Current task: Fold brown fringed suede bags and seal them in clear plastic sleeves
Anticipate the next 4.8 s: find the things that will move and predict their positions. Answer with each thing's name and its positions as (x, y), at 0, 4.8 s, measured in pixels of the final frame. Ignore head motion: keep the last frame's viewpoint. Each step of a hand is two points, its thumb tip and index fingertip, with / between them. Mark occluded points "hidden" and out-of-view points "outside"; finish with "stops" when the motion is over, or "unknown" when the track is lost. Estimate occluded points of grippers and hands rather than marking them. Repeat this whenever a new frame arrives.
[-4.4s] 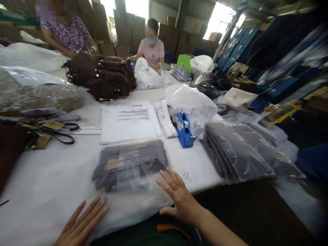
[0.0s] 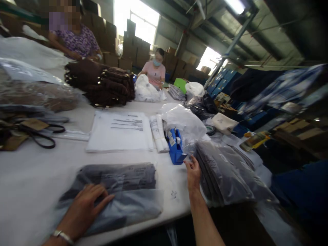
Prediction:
left hand: (108, 203)/(101, 206) outside

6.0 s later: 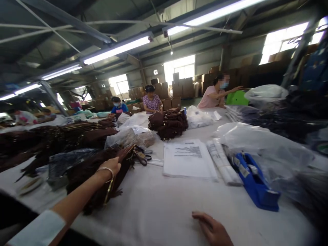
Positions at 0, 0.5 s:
brown fringed suede bag: (105, 176) (172, 209)
left hand: (126, 165)/(123, 162) (191, 232)/(187, 214)
right hand: (198, 220)/(193, 217) (184, 205)/(181, 205)

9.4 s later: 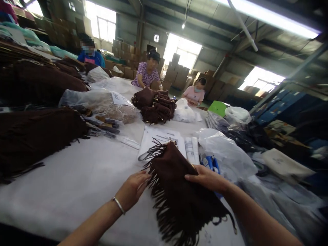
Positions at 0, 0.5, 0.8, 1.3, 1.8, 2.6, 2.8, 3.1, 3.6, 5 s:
brown fringed suede bag: (183, 191) (181, 150) (167, 191) (172, 195) stops
left hand: (149, 185)/(155, 177) (158, 148)/(160, 148) (118, 189)/(125, 187) (127, 187)/(133, 182) (118, 209)/(122, 204) (130, 176)/(126, 178) (122, 182)/(119, 184) (123, 189)/(120, 192) (118, 177)/(116, 180) (151, 215)/(151, 224)
right hand: (186, 177)/(180, 175) (191, 159)/(181, 146) (163, 221)/(160, 199) (144, 227)/(137, 225) (132, 211)/(131, 195) (132, 206)/(128, 201) (133, 208)/(128, 204) (129, 202)/(128, 188) (133, 192)/(130, 188) (153, 219)/(154, 194)

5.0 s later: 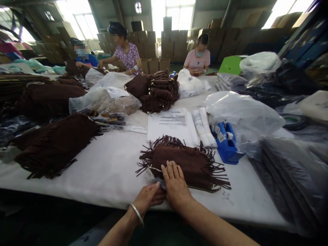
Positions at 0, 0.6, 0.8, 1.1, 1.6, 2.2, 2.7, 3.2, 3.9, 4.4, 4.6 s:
brown fringed suede bag: (182, 166) (178, 171) (176, 173) (186, 172) (186, 172) (186, 172) (191, 168) (187, 164) (185, 159) (182, 158) (182, 154)
left hand: (161, 182)/(164, 189) (143, 163)/(158, 161) (141, 160)/(149, 156) (159, 166)/(160, 156) (170, 178)/(176, 169) (192, 184)/(203, 184) (203, 190)/(210, 184) (149, 157)/(149, 160) (169, 137)/(174, 143) (167, 141)/(172, 148) (172, 135)/(178, 142)
right hand: (166, 185)/(163, 166) (171, 177)/(162, 166) (172, 186)/(162, 175) (172, 194)/(163, 180) (181, 198)/(177, 185) (221, 205)/(208, 198) (241, 165)/(214, 155) (224, 170)/(210, 168) (197, 138)/(187, 150) (189, 138)/(180, 147) (191, 137)/(181, 146)

